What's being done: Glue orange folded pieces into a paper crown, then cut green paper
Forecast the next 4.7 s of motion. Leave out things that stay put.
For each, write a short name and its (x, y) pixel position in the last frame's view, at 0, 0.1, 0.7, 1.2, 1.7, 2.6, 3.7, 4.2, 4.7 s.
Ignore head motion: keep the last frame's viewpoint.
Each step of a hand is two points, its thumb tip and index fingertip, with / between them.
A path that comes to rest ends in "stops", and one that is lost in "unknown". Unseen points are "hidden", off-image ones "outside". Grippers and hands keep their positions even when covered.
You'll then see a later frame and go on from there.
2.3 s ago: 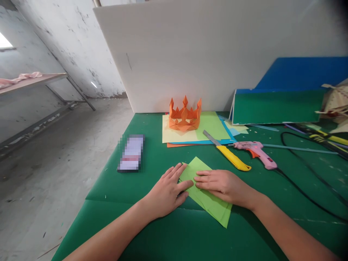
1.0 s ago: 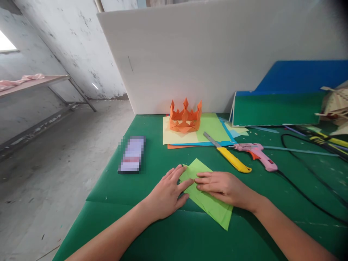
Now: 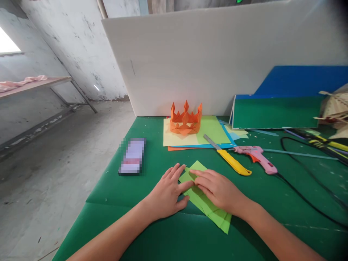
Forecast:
green paper folded into a triangle: (197, 181) (197, 181) (197, 181) (196, 180) (199, 181) (204, 182) (203, 180) (205, 182) (205, 168)
left hand: (186, 196)/(194, 183) (186, 197)/(195, 182) (188, 197)/(196, 189) (188, 197)/(195, 190) (197, 187)/(194, 190) (200, 184)/(202, 171) (172, 154)/(177, 158) (192, 175)/(194, 179) (189, 170)/(189, 169)
right hand: (200, 186)/(196, 189) (199, 184)/(194, 185) (197, 184)/(184, 169) (197, 183)/(184, 168) (216, 186)/(201, 174) (217, 179)/(211, 175) (219, 175)/(223, 183) (218, 176)/(223, 184) (212, 182)/(209, 168)

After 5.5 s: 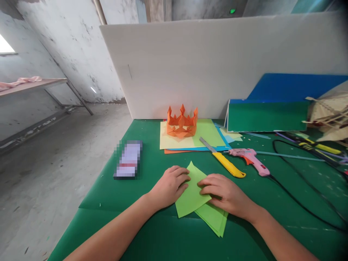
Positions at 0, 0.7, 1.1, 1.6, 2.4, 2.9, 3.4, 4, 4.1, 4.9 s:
green paper folded into a triangle: (192, 191) (191, 181) stops
right hand: (207, 197)/(201, 197) (198, 183)/(203, 187) (198, 182)/(200, 180) (209, 192)/(195, 188) (212, 192)/(198, 188) (209, 194)/(197, 192) stops

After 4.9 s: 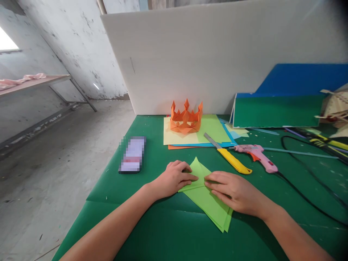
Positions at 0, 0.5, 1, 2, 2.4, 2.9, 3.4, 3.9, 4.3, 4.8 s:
yellow utility knife: (228, 155) (228, 155) (228, 155) (227, 153) (227, 153) (218, 168) (222, 174) (223, 174) (223, 175) (226, 178)
left hand: (192, 182)/(198, 180) (192, 182)/(198, 180) (191, 180)/(196, 182) (197, 192)/(200, 179) (196, 190)/(200, 171) (196, 187)/(198, 181) (194, 186)/(203, 175) (196, 178)/(205, 173) (191, 175)/(205, 173) (192, 175)/(205, 174)
right hand: (214, 191)/(203, 187) (206, 196)/(196, 192) (192, 202)/(181, 196) (234, 163)/(229, 162) (232, 162)/(232, 160) (236, 166)/(226, 165) (224, 177)/(213, 170) (230, 177)/(216, 171) (231, 178)/(218, 173) (235, 181)/(222, 175)

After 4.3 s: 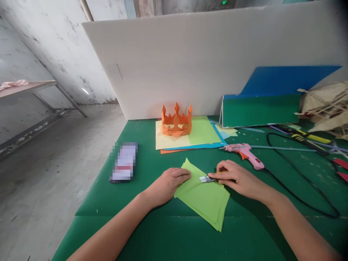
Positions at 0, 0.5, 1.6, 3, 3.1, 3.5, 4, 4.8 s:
yellow utility knife: (213, 178) (216, 181) (214, 181) (215, 176) (214, 177) (213, 178) (211, 182) (206, 184)
right hand: (220, 181)/(208, 177) (224, 183)/(212, 179) (223, 183)/(210, 179) (216, 179)/(202, 179) (215, 178)/(201, 179) (213, 181)/(200, 182) (212, 184)/(198, 183) (211, 187)/(196, 186)

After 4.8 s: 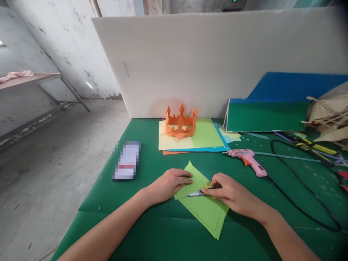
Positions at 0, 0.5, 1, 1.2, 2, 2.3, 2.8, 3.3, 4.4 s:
yellow utility knife: (209, 190) (205, 198) (209, 208) (210, 205) (227, 168) (234, 174) stops
green paper folded into a triangle: (193, 181) (194, 184) (193, 182) (193, 182) (188, 183) (188, 183) (188, 183) (189, 180) (180, 160)
green paper strip: hidden hidden hidden hidden (172, 169) (171, 170) (159, 223) stops
left hand: (186, 184)/(196, 184) (187, 185)/(196, 185) (190, 193)/(196, 177) (187, 197)/(195, 175) (164, 171)/(172, 166) (161, 175)/(164, 182) (181, 173)/(174, 162) (180, 178)/(186, 165) (190, 192)/(190, 167)
right hand: (214, 193)/(200, 191) (208, 198)/(194, 194) (215, 208)/(203, 198) (215, 200)/(205, 188) (224, 172)/(218, 162) (207, 191)/(197, 179) (205, 194)/(197, 174) (206, 194)/(199, 173) (208, 185)/(202, 172)

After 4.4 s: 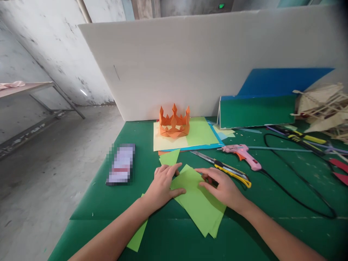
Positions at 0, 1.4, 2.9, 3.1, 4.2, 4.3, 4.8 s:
green rectangular paper sheet: (198, 199) (188, 173) (194, 188) (193, 191) (198, 193) stops
left hand: (184, 190)/(183, 165) (175, 171)/(174, 168) (184, 176)/(185, 174) (185, 178)/(184, 178) (191, 187)/(183, 176) stops
right hand: (201, 182)/(195, 169) (204, 176)/(204, 159) (205, 181)/(194, 167) (194, 198)/(186, 174) (196, 184)/(196, 187) (196, 184)/(196, 186) (196, 183)/(195, 183)

